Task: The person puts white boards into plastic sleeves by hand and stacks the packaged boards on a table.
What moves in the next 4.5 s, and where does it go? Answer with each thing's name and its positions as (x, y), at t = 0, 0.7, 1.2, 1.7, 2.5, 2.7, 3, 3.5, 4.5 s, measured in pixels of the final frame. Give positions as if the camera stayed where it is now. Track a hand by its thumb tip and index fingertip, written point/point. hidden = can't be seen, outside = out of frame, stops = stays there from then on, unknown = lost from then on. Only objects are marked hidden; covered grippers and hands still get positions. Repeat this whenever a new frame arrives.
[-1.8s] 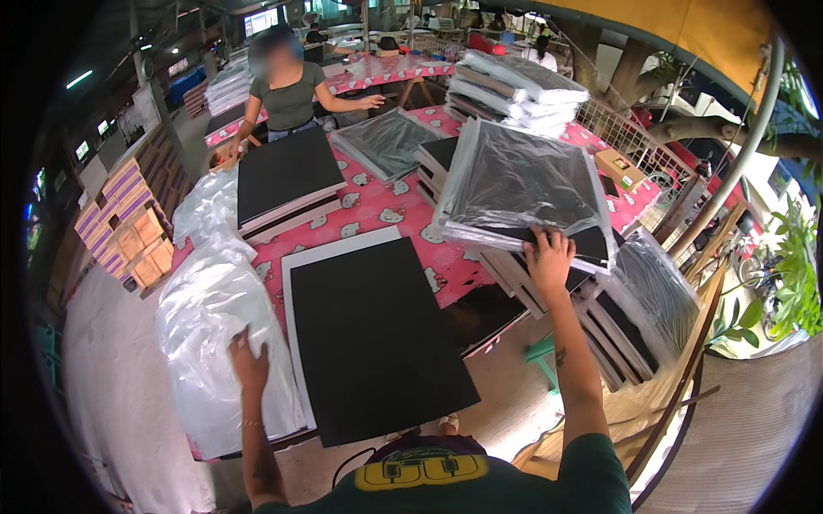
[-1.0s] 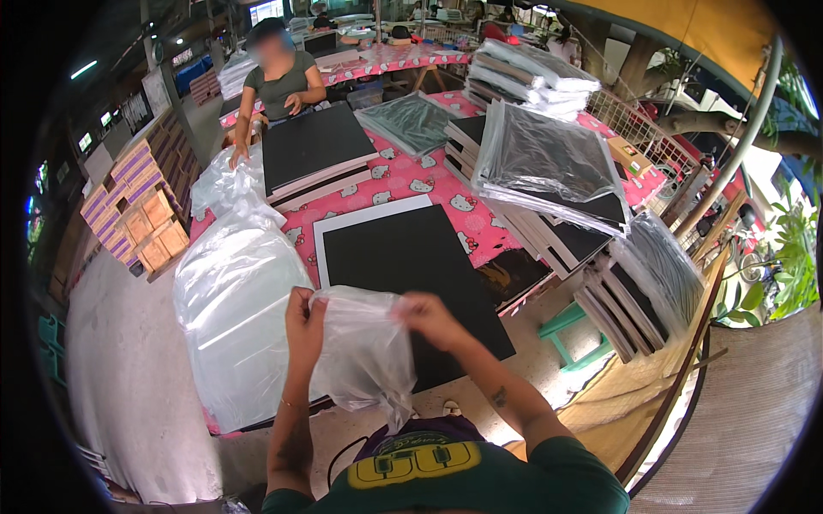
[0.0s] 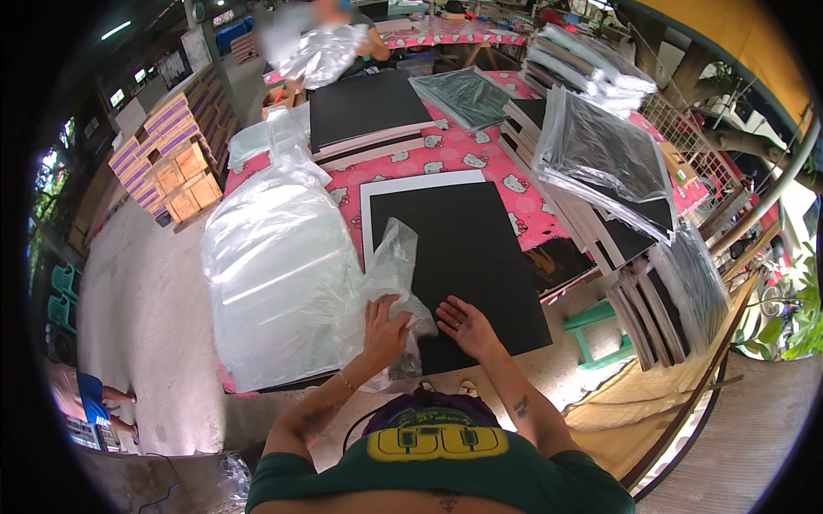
clear plastic sleeve: (386, 302) (415, 293) (436, 301) (410, 283) (512, 283) (497, 285) (447, 289) (456, 292) (446, 220)
clear plastic sleeve: hidden hidden hidden hidden (271, 278) (245, 265) (277, 279) stops
left hand: (407, 325)/(406, 305) (314, 241)/(322, 246) (441, 262)/(437, 238) (397, 253)/(397, 252) (179, 286)/(187, 279) (290, 300)/(282, 296) (426, 291)/(421, 293) (406, 291)/(405, 290) (347, 307)/(337, 290)
right hand: (463, 302)/(451, 300) (512, 259)/(506, 259) (473, 246)/(485, 242) (491, 266)/(490, 259) (628, 268)/(612, 258) (566, 256)/(553, 250) (455, 296)/(446, 285) (496, 320)/(465, 278) (561, 277)/(563, 273)

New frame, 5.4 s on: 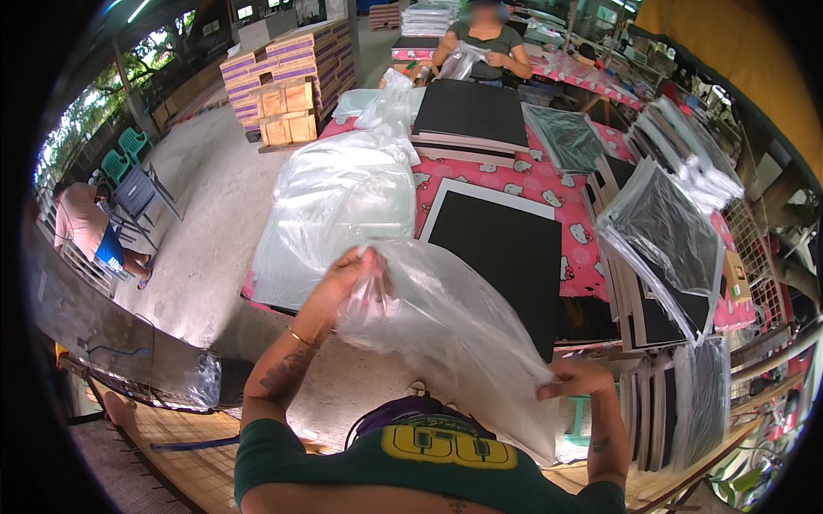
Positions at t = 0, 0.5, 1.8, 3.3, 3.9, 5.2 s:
black and white board: (499, 263) (499, 263) (502, 165) (684, 227) (672, 222) (656, 225)
clear plastic sleeve: (450, 334) (451, 354) (501, 137) (688, 224) (674, 220) (656, 225)
clear plastic sleeve: (337, 212) (337, 212) (337, 212) (337, 212) (342, 214) (458, 309)
left hand: (363, 252)/(380, 269) (354, 316)/(363, 310) (384, 153)/(388, 148) (618, 213)/(618, 217) (346, 236)/(340, 205) (477, 262)/(478, 252)
right hand: (565, 374)/(554, 378) (545, 398)/(538, 382) (648, 230)/(642, 215) (700, 313)/(707, 307) (661, 273)/(667, 273) (510, 302)/(512, 297)

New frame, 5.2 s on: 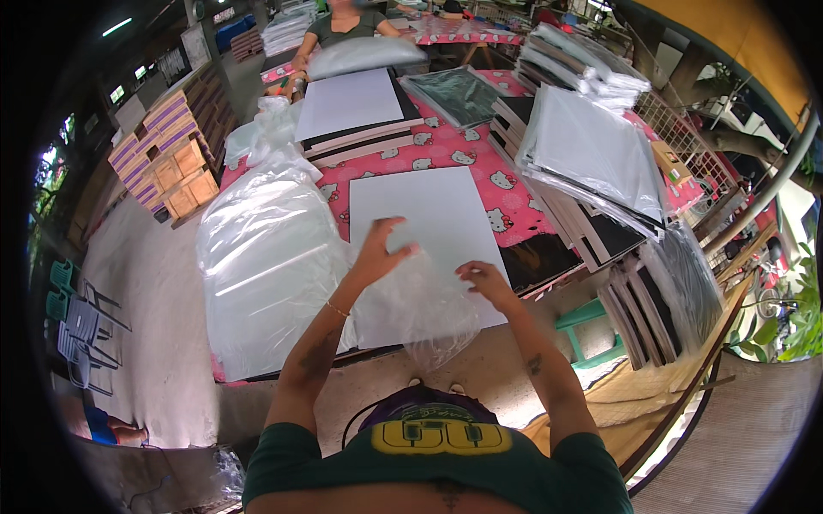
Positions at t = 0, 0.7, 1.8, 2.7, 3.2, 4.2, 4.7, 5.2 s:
black and white board: (422, 244) (422, 244) (422, 244) (422, 244) (422, 244) (412, 260) (415, 258) (433, 268)
clear plastic sleeve: (411, 302) (424, 287) (447, 308) (492, 334) (479, 361) (443, 361) (437, 345) (465, 358)
left hand: (409, 252)/(405, 241) (425, 260)/(408, 269) (429, 281)/(447, 241) (380, 363)/(375, 347) (356, 343)/(377, 323) (341, 363)/(347, 361) (358, 361)/(348, 352) (384, 378)/(376, 362)
right hand: (457, 275)/(457, 269) (440, 284)/(434, 288) (492, 310)/(496, 296) (562, 274)/(536, 268) (545, 285)/(529, 295) (532, 336)/(518, 327) (507, 318)/(507, 302) (540, 332)/(539, 311)

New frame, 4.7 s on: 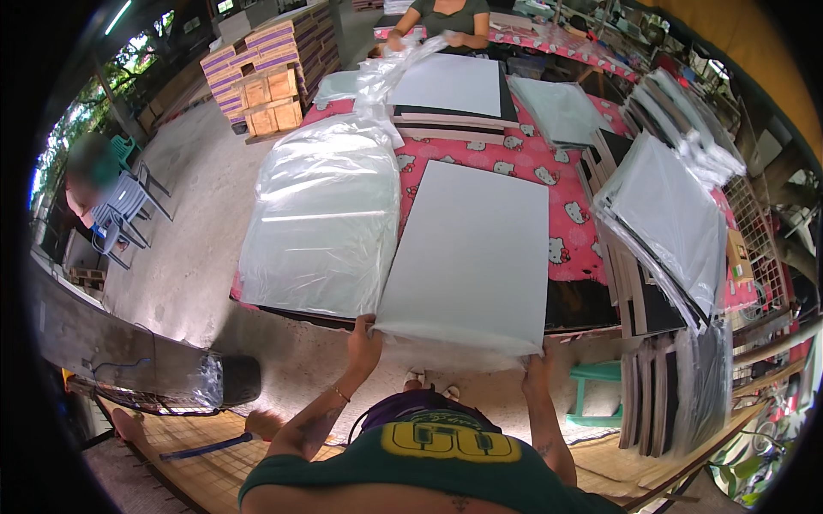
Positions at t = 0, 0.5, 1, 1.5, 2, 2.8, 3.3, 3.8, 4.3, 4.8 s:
black and white board: (472, 260) (484, 277) (502, 179) (515, 169) (666, 196) (670, 220) stops
clear plastic sleeve: (457, 347) (476, 371) (511, 173) (517, 169) (666, 194) (670, 220) stops
clear plastic sleeve: hidden hidden hidden hidden hidden (328, 218) (357, 239) (366, 267) (359, 262) (415, 276)
left hand: (376, 330)/(371, 318) (392, 356)/(392, 339) (322, 155)/(337, 126) (397, 252)/(400, 251) (588, 196)/(588, 199) (316, 289)/(311, 283) (358, 265)/(357, 254) (306, 232)/(303, 214) (336, 217)/(329, 200) (363, 246)/(367, 227)
right hand: (532, 352)/(539, 338) (555, 380)/(563, 360) (680, 250)/(670, 230) (554, 289)/(556, 286) (706, 298)/(708, 293) (599, 293)/(607, 286) (384, 281)/(381, 275) (447, 302)/(439, 299) (421, 288)/(420, 283) (512, 292)/(503, 287)

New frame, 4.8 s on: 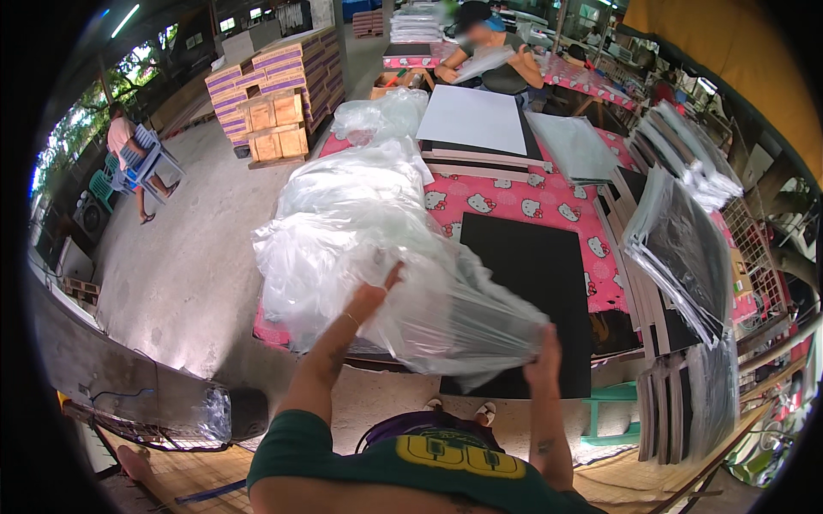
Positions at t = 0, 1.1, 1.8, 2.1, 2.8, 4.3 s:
black and white board: (525, 289) (525, 289) (525, 289) (525, 289) (525, 289) (521, 308)
clear plastic sleeve: (457, 315) (569, 358) (534, 377) (556, 404) (533, 385) (524, 404)
clear plastic sleeve: hidden (374, 293) (392, 278) stops
left hand: (399, 286)/(404, 266) (266, 236)/(267, 234) (475, 326)/(472, 322) (436, 357)/(440, 333) (463, 367)/(446, 357) (439, 395)/(435, 376)
right hand: (552, 327)/(541, 322) (681, 376)/(672, 364) (575, 384)/(568, 361) (623, 390)/(608, 367) (610, 380)/(612, 370) (582, 406)/(590, 388)

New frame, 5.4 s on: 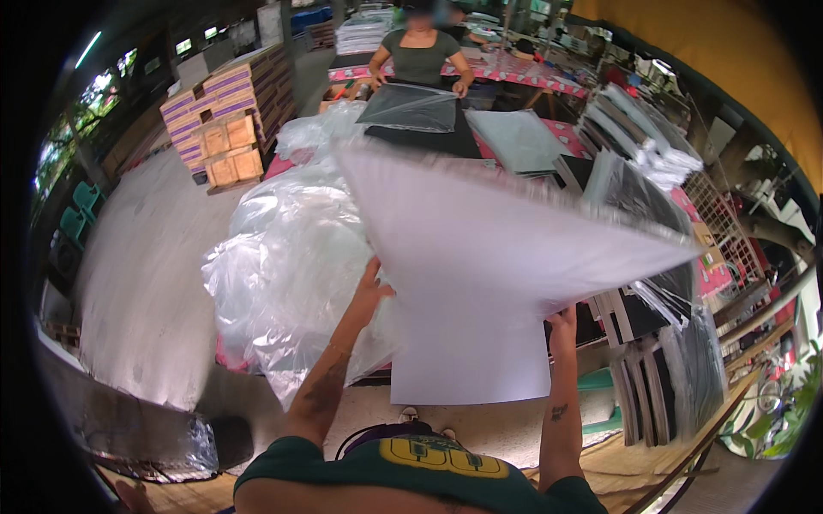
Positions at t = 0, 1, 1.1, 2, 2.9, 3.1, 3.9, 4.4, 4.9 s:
black and white board: (495, 238) (661, 218) (656, 236) (640, 225) stops
clear plastic sleeve: (508, 218) (660, 212) (656, 231) (640, 225) stops
clear plastic sleeve: (302, 302) (302, 302) (302, 302) (332, 320) (376, 317) (403, 326) (450, 353) (457, 371) (488, 333)
left hand: (387, 282)/(383, 263) (595, 214)/(592, 216) (597, 221)/(594, 223) (300, 318)/(288, 293) (432, 338)/(423, 321) (434, 325)/(427, 328) (435, 324)/(429, 330) (406, 341)/(405, 296) (388, 347)/(386, 331)
right hand: (552, 305)/(552, 295) (701, 295)/(697, 293) (702, 296)/(700, 297) (642, 275)/(652, 266) (453, 333)/(452, 326) (469, 346)/(471, 335) (530, 352)/(515, 331) (517, 394)/(511, 387) (574, 373)/(585, 365)

